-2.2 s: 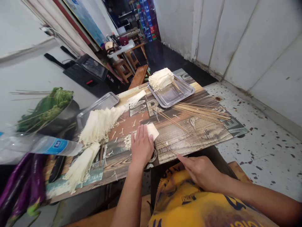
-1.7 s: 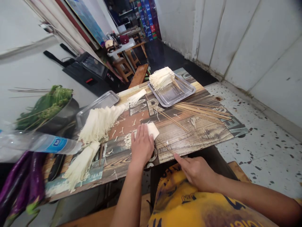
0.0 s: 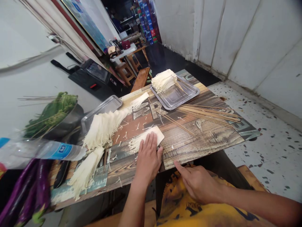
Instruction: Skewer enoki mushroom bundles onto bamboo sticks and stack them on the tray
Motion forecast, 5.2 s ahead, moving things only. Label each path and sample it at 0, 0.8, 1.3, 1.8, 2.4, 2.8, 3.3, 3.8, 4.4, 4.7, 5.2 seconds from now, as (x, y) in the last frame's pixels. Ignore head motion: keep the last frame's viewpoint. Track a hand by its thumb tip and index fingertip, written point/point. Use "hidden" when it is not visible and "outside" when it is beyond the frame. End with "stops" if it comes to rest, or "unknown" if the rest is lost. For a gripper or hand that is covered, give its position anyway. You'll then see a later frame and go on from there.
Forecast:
enoki mushroom bundle: (148, 137) (148, 137) (150, 136) (150, 136) (150, 136) (150, 136) (150, 135) (149, 135) (142, 131) (141, 128) (141, 145)
bamboo skewer: (168, 154) (165, 151) (168, 154) (168, 152) (167, 149) (167, 151) (166, 148) (164, 145) (151, 140) (150, 140) (146, 157)
left hand: (161, 147)/(157, 134) (161, 147)/(157, 134) (158, 143)/(153, 132) (159, 143)/(154, 131) (159, 143)/(153, 130) (157, 141)/(154, 130) (158, 141)/(155, 130) (158, 141)/(154, 130) (149, 142)/(140, 126) (147, 148)/(137, 130) (135, 172)/(132, 163)
right hand: (186, 178)/(175, 162) (178, 174)/(169, 156) (182, 177)/(173, 162) (180, 172)/(171, 159) (179, 170)/(170, 155) (181, 173)/(170, 159) (179, 168)/(169, 155) (173, 160)/(164, 150) (158, 145)/(153, 144) (159, 151)/(151, 142) (155, 163)/(149, 157)

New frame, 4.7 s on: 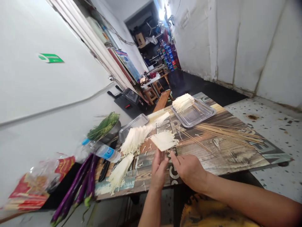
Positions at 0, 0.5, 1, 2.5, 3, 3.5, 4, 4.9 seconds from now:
enoki mushroom bundle: (164, 140) (162, 155) (162, 155) (164, 155) (163, 154) (163, 155) (163, 154) (159, 141)
bamboo skewer: (170, 151) (166, 167) (166, 168) (168, 170) (167, 169) (165, 168) (171, 170) (170, 148)
left hand: (167, 156)/(160, 141) (157, 178)/(154, 170) (164, 173)/(157, 162) (161, 172)/(158, 162) (161, 172)/(158, 162) (161, 172)/(158, 162) (161, 172)/(158, 162) (158, 166)/(147, 156)
right hand: (177, 161)/(171, 152) (174, 173)/(168, 168) (175, 175)/(168, 168) (182, 180)/(172, 171) (179, 177)/(171, 170) (174, 175)/(168, 170) (184, 176)/(185, 179) (182, 159)/(178, 157)

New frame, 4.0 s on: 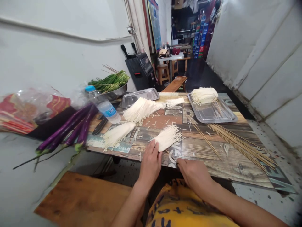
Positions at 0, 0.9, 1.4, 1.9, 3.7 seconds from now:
enoki mushroom bundle: (168, 137) (171, 124) (193, 92) (203, 94) (207, 100)
bamboo skewer: (170, 155) (180, 136) (201, 94) (216, 97) (219, 104)
left hand: (160, 153)/(159, 143) (161, 147)/(154, 133) (162, 146)/(160, 135) (162, 148)/(161, 135) (162, 147)/(160, 137)
right hand: (182, 165)/(181, 168) (190, 151)/(185, 147) (202, 96)/(203, 98) (214, 97)/(217, 96) (217, 101)/(216, 100)

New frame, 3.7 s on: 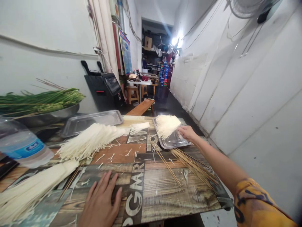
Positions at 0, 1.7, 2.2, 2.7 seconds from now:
enoki mushroom bundle: (168, 125) (175, 131) (174, 136) hidden
bamboo skewer: (177, 129) (164, 139) hidden hidden
left hand: (118, 190)/(117, 175) (170, 128)/(170, 128) (169, 129)/(168, 131) unknown
right hand: (175, 127)/(175, 125) (208, 178)/(202, 174) (201, 180)/(194, 179) (203, 175)/(196, 173)

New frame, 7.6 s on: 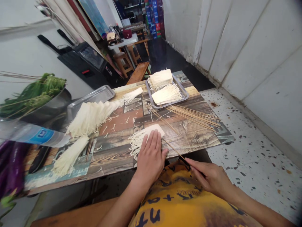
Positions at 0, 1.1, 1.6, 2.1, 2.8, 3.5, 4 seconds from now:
bamboo skewer: (174, 149) (170, 152) (169, 148) (171, 152) (167, 148) (168, 148) (169, 150)
left hand: (166, 148)/(162, 130) (166, 150)/(161, 135) (161, 147)/(157, 132) (161, 145)/(158, 132) (161, 145)/(159, 132) (156, 140)/(155, 130) (155, 139)/(155, 130)
right hand: (196, 168)/(183, 159) (184, 169)/(175, 157) (182, 168)/(175, 154) (185, 171)/(177, 157) (180, 164)/(171, 150) (180, 165)/(172, 150) (183, 170)/(174, 156)

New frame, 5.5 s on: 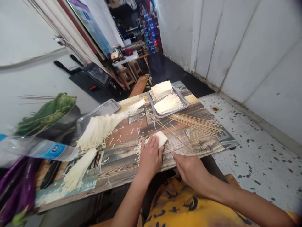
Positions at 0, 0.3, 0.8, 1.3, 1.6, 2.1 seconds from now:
enoki mushroom bundle: (155, 140) (161, 110) (159, 141) (159, 140) (160, 138) (160, 137)
bamboo skewer: (168, 149) (166, 131) (165, 159) (166, 159) (164, 157) (166, 152)
left hand: (161, 146)/(159, 136) (147, 148)/(135, 130) (150, 165)/(144, 151) (158, 162)/(155, 148) (158, 162)/(155, 148) (151, 148)/(156, 141)
right hand: (179, 160)/(172, 155) (181, 150)/(172, 141) (179, 170)/(171, 162) (186, 175)/(171, 163) (181, 171)/(169, 160) (181, 160)/(173, 157)

